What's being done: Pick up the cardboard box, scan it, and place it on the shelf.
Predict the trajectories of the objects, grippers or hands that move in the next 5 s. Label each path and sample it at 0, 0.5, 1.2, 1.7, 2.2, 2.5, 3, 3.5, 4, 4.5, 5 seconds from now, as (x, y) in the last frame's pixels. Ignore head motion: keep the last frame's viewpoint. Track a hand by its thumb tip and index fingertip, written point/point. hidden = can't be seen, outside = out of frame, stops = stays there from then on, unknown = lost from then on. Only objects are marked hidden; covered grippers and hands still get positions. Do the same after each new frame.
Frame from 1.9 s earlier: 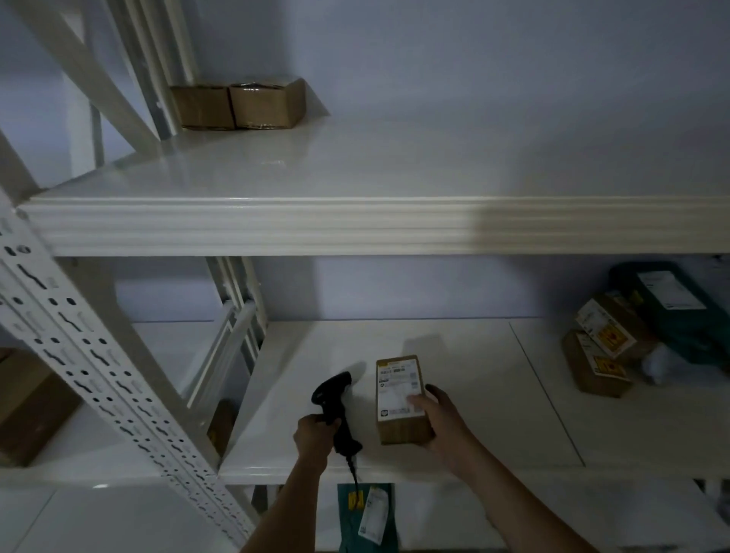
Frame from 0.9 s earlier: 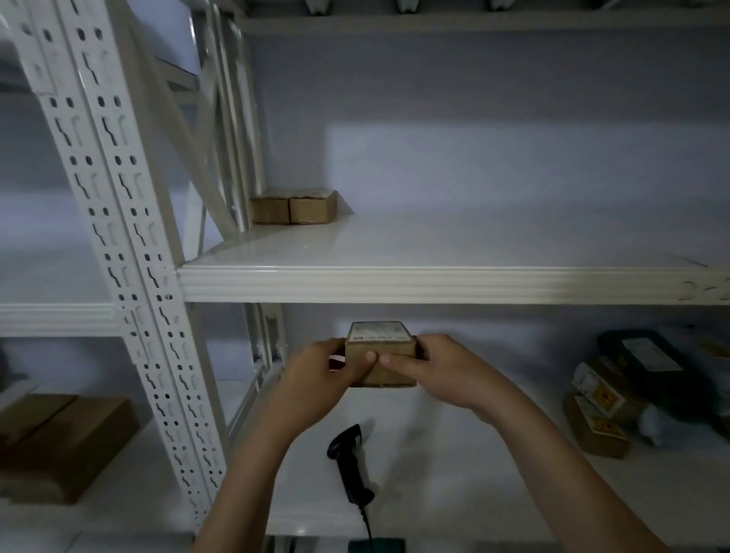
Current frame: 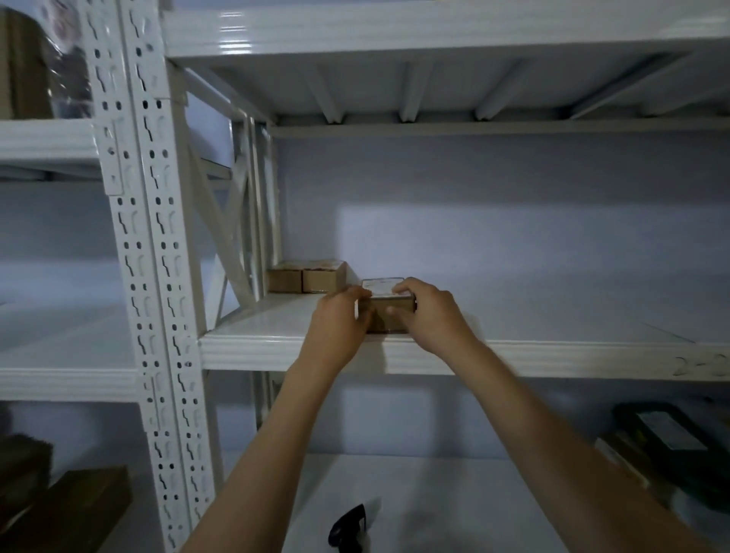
small cardboard box with white label: (387, 307) (371, 288) (359, 280) (359, 278) stops
small cardboard box with yellow sticker: (630, 462) (630, 462) (630, 462) (630, 462) (630, 462) (630, 462) (630, 462) (628, 464) (609, 472) (596, 464) (557, 488)
left hand: (369, 306)/(370, 293) (343, 292)/(352, 287) (329, 282)/(343, 269) (335, 280)/(339, 253) (475, 289)/(473, 263) (653, 341)/(662, 316) (709, 467)/(714, 463) (636, 466)/(640, 471) (621, 456)/(634, 459) (620, 455)/(625, 462) (592, 465)/(586, 477)
right hand: (389, 308)/(394, 293) (379, 295)/(377, 279) (368, 283)/(360, 269) (364, 279)/(374, 247) (485, 290)/(505, 264) (682, 350)/(690, 322) outside (676, 463)/(669, 460) (630, 464)/(626, 440) (608, 443)/(611, 442) (592, 468)/(581, 470)

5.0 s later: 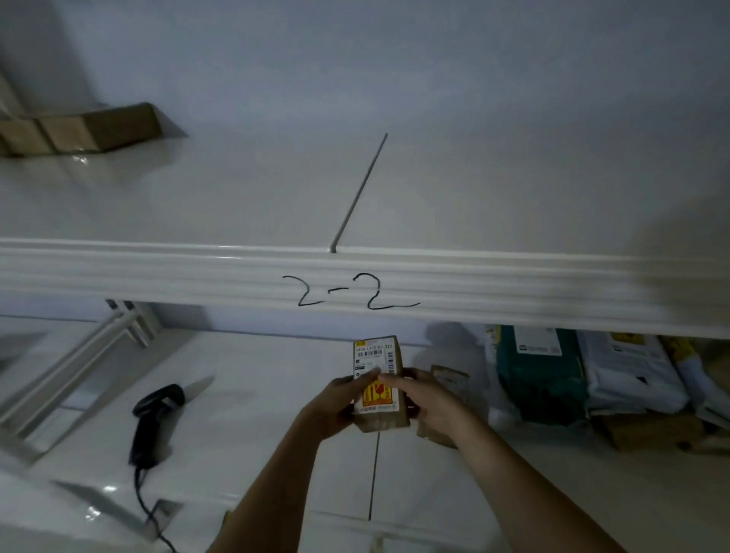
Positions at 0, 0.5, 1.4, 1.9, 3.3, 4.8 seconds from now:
small cardboard box with yellow sticker: (380, 383) (279, 398) (239, 387) (224, 399) (213, 398) (225, 401)
black handheld barcode scanner: (152, 423) (152, 423) (156, 428) (120, 413) (94, 408) (112, 406)
left hand: (378, 375)/(382, 383) (219, 411)/(229, 411) (148, 419)/(148, 424) (106, 414)/(109, 419) (74, 413)/(77, 418) (98, 409)/(101, 412)
right hand: (377, 378)/(380, 375) (241, 407)/(263, 396) (197, 379)/(210, 380) (162, 398)/(185, 396) (127, 418)/(165, 397) (150, 413)/(183, 396)

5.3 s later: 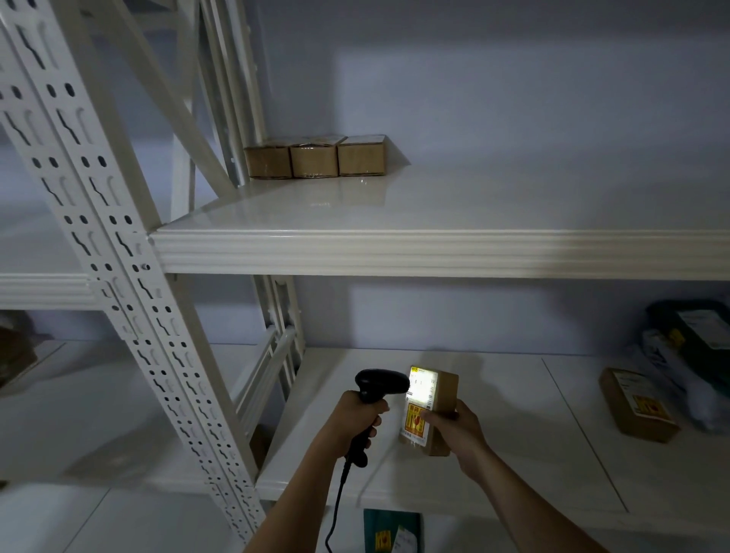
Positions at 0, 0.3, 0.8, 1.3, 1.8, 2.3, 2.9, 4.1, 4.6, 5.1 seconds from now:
small cardboard box with yellow sticker: (430, 410) (429, 410) (427, 409) (425, 409) (424, 410) (427, 416) (433, 435) (421, 346) (448, 210) (454, 184)
black handheld barcode scanner: (368, 410) (364, 412) (361, 407) (359, 408) (358, 407) (356, 429) (360, 440) (362, 420) stops
left hand: (385, 408)/(384, 412) (381, 410)/(380, 413) (377, 404)/(378, 404) (375, 406)/(375, 408) (372, 406)/(373, 407) (363, 433)/(364, 430) (361, 444)/(357, 447) (414, 352)/(406, 323) (429, 205)/(423, 166) (437, 175)/(441, 168)
right hand: (423, 415)/(435, 399) (419, 414)/(432, 399) (419, 413)/(430, 398) (416, 415)/(427, 400) (416, 415)/(427, 399) (418, 416)/(437, 411) (438, 427)/(431, 427) (426, 344)/(441, 313) (448, 189)/(462, 160) (469, 188)/(472, 167)

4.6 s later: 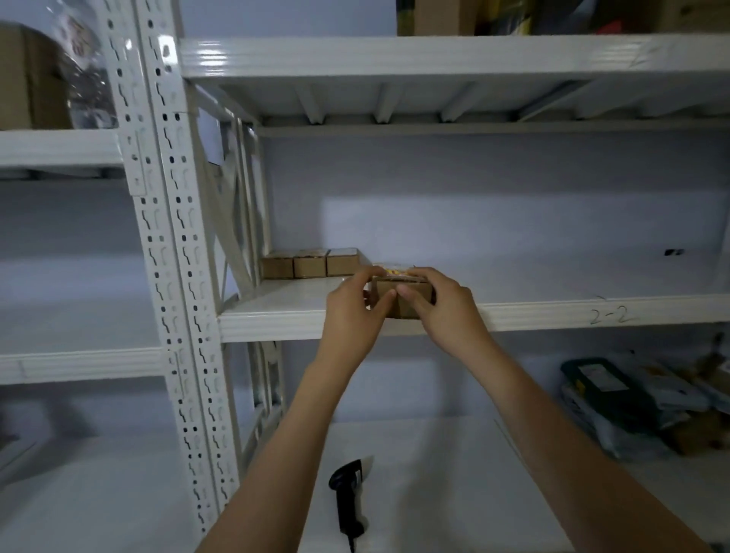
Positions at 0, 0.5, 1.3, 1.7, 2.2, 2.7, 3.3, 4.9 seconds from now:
small cardboard box with yellow sticker: (401, 294) (400, 282) (377, 269) (373, 265) (372, 263) stops
left hand: (393, 291)/(389, 276) (394, 276)/(396, 272) (368, 272)/(371, 265) (354, 265)/(358, 260) (359, 263)/(362, 260) (412, 265)/(411, 251) (572, 343)/(587, 345) (568, 430)/(569, 440)
right hand: (400, 285)/(405, 271) (412, 282)/(414, 271) (388, 273)/(394, 262) (377, 269)/(383, 258) (374, 268)/(380, 255) (417, 253)/(429, 242) (616, 344)/(608, 343) (571, 432)/(578, 444)

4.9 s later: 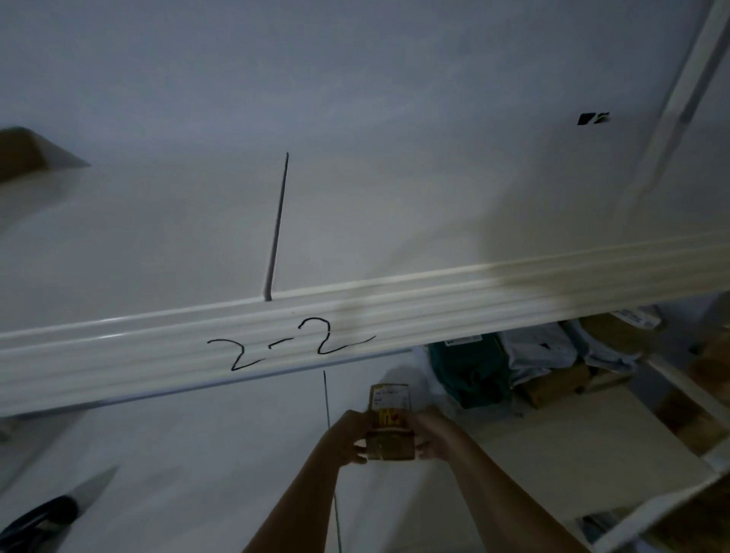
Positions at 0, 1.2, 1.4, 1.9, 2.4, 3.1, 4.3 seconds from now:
small cardboard box with yellow sticker: (390, 422) (220, 503) (140, 544) (119, 518) (121, 489) (83, 538) (66, 512)
black handheld barcode scanner: (38, 528) (38, 528) (38, 528) outside outside outside outside
left hand: (382, 417)/(382, 429) (169, 539)/(183, 523) outside outside outside outside outside
right hand: (390, 414)/(400, 425) (195, 531)/(211, 506) outside/(130, 547) (71, 548)/(97, 529) (85, 504)/(104, 497) outside/(73, 541) (20, 545)/(66, 504)

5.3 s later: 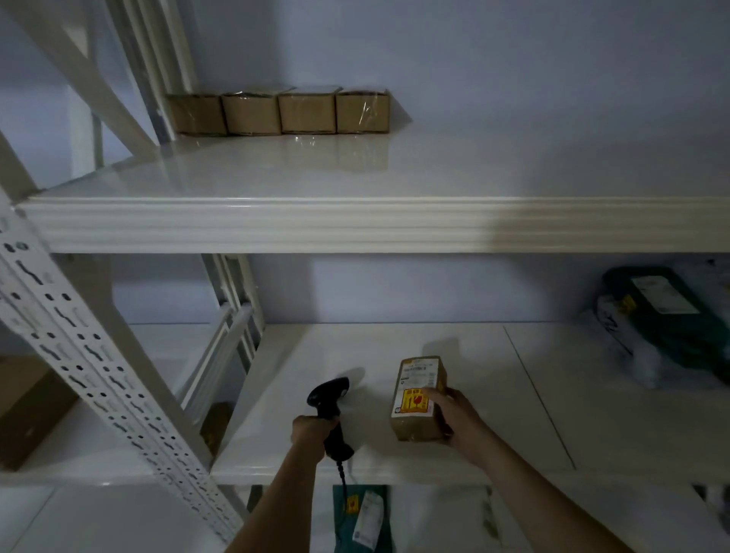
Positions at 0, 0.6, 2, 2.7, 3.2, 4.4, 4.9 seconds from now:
small cardboard box with yellow sticker: (419, 398) (423, 368) (541, 213) (457, 126) (426, 108) (419, 105) (419, 105)
black handheld barcode scanner: (331, 417) (332, 440) (332, 440) hidden hidden hidden hidden
left hand: (340, 419)/(325, 429) (373, 364)/(357, 353) (497, 222)/(477, 139) (410, 124)/(436, 109) (373, 114)/(400, 87) (530, 93)/(518, 71) outside
right hand: (420, 391)/(424, 391) (432, 356)/(436, 356) (572, 191)/(560, 133) (469, 134)/(461, 104) (446, 129)/(443, 112) (543, 90)/(564, 48) outside

